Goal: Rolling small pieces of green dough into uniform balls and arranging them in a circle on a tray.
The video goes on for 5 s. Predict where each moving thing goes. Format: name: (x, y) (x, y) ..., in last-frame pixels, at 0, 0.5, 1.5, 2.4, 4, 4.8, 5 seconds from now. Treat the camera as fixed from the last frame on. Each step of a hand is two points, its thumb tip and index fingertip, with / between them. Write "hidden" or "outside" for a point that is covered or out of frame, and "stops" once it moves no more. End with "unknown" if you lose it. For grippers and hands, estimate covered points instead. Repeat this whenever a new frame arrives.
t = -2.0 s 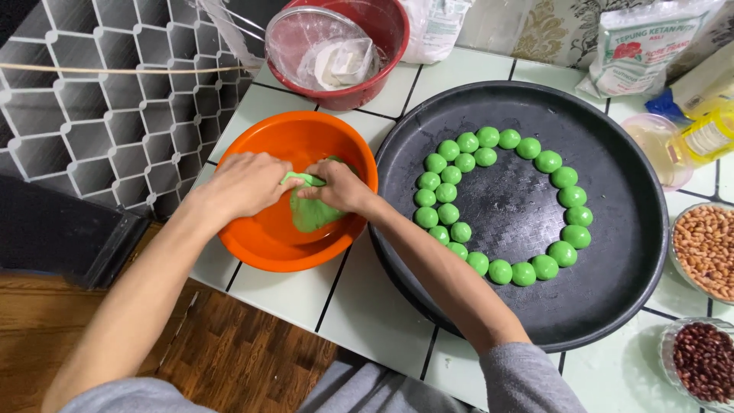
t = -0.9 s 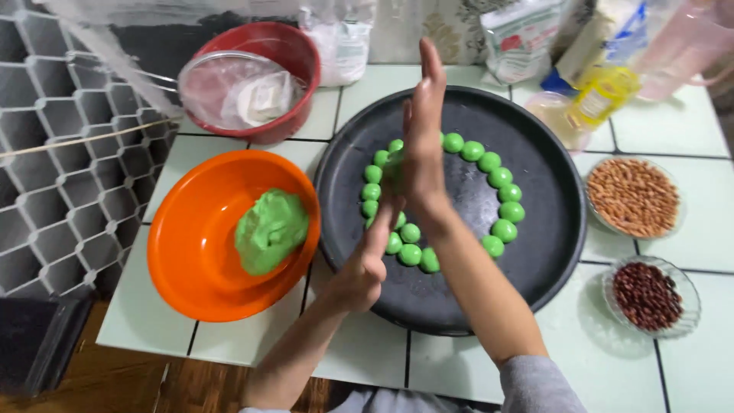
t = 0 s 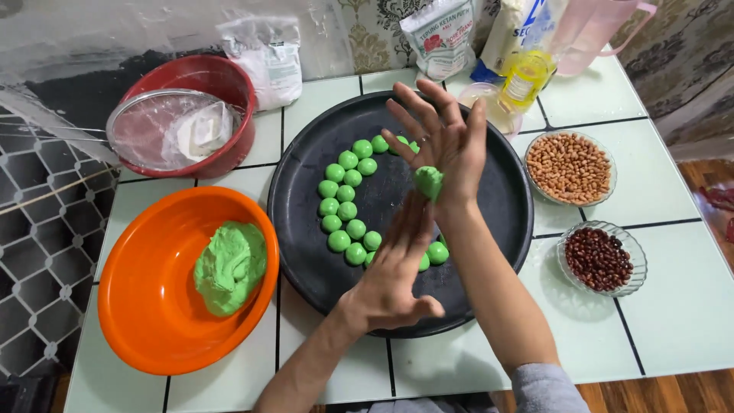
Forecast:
small piece of green dough: (428, 181) (436, 189) (381, 228) (392, 250) (387, 262) (401, 248) (372, 232)
left hand: (440, 320)/(434, 203) (409, 216)/(401, 219) (363, 199)/(350, 132) (383, 280)/(392, 186) (379, 306)/(375, 209) (386, 295)/(387, 182) (340, 249)/(343, 148)
right hand: (484, 106)/(425, 82) (462, 143)/(430, 134) (396, 210)/(399, 160) (426, 198)/(430, 140) (413, 207)/(410, 154) (435, 170)/(421, 118) (415, 177)/(408, 119)

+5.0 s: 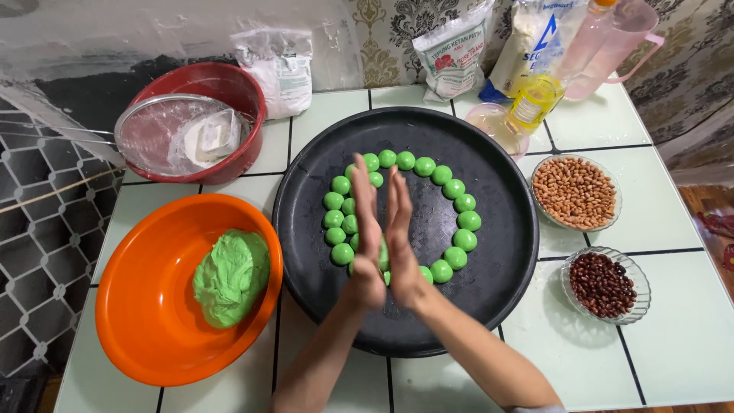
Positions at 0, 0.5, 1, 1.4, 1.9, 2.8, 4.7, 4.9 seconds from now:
small piece of green dough: (383, 254) (416, 262) (389, 250) (370, 242) (365, 243) (353, 236) (349, 234) (439, 201)
left hand: (353, 271)/(356, 167) (362, 312)/(392, 205) (374, 213)/(388, 174) (361, 219)/(396, 179) (318, 211)/(387, 176) (272, 206)/(309, 153) (329, 248)/(357, 239) (430, 325)/(434, 209)
right hand: (429, 201)/(422, 140) (442, 181)/(443, 117) (425, 238)/(428, 162) (392, 202)/(402, 167) (404, 173)/(407, 159) (371, 250)/(365, 194) (363, 279)/(367, 188) (519, 133)/(524, 62)

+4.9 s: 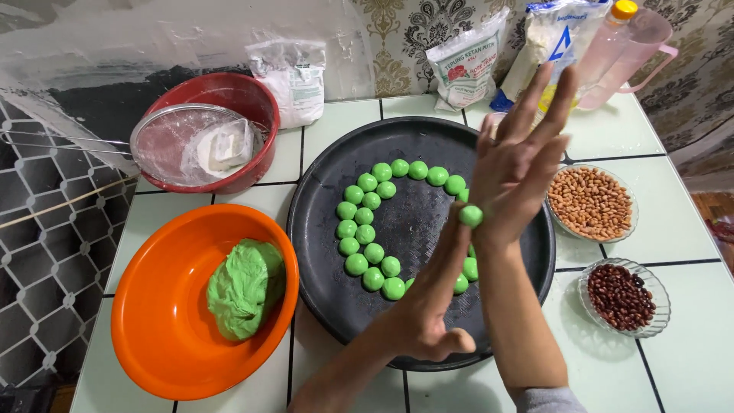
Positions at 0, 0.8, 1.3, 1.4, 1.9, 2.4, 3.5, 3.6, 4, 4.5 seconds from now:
small piece of green dough: (470, 216) (444, 233) (375, 212) (375, 211) (379, 217) (373, 211) (362, 230) (375, 219) (457, 193) (432, 251)
left hand: (463, 342)/(461, 222) (454, 265)/(443, 212) (354, 202)/(368, 185) (354, 201)/(361, 182) (348, 202)/(382, 178) (367, 203)/(385, 192) (349, 201)/(354, 212) (383, 213)/(350, 165) (334, 196)/(367, 171) (381, 209)/(384, 202)
right hand: (556, 149)/(559, 77) (516, 202)/(502, 123) (389, 236)/(401, 193) (394, 235)/(403, 203) (398, 235)/(392, 216) (403, 212)/(406, 190) (406, 230)/(399, 215) (395, 236)/(392, 212) (449, 201)/(451, 176) (468, 179)/(468, 173)

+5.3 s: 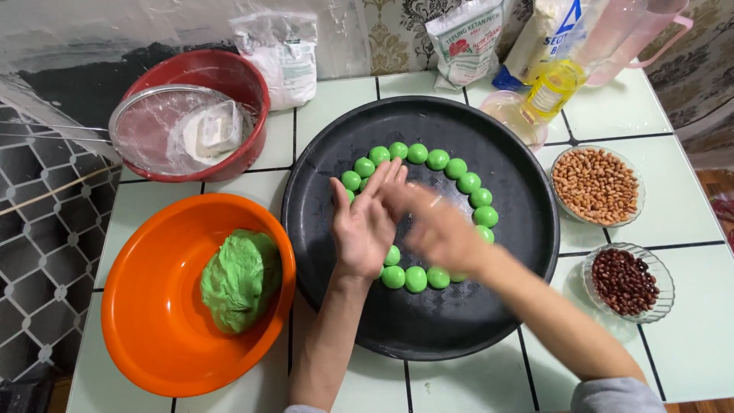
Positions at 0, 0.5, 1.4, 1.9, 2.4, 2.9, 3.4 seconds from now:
small piece of green dough: hidden hidden (431, 176) (353, 206) (362, 209) (389, 213) (371, 196)
left hand: (325, 181)/(384, 157) (335, 189)/(394, 209) (337, 177)/(372, 154) (338, 178)/(357, 188) (334, 181)/(365, 211) (326, 204)/(390, 154) (302, 210)/(363, 149)
right hand: (418, 223)/(391, 198) (360, 245)/(371, 168) (423, 194)/(426, 172) (413, 214)/(407, 180) (413, 214)/(408, 194) (400, 217)/(403, 192) (361, 283)/(366, 221)

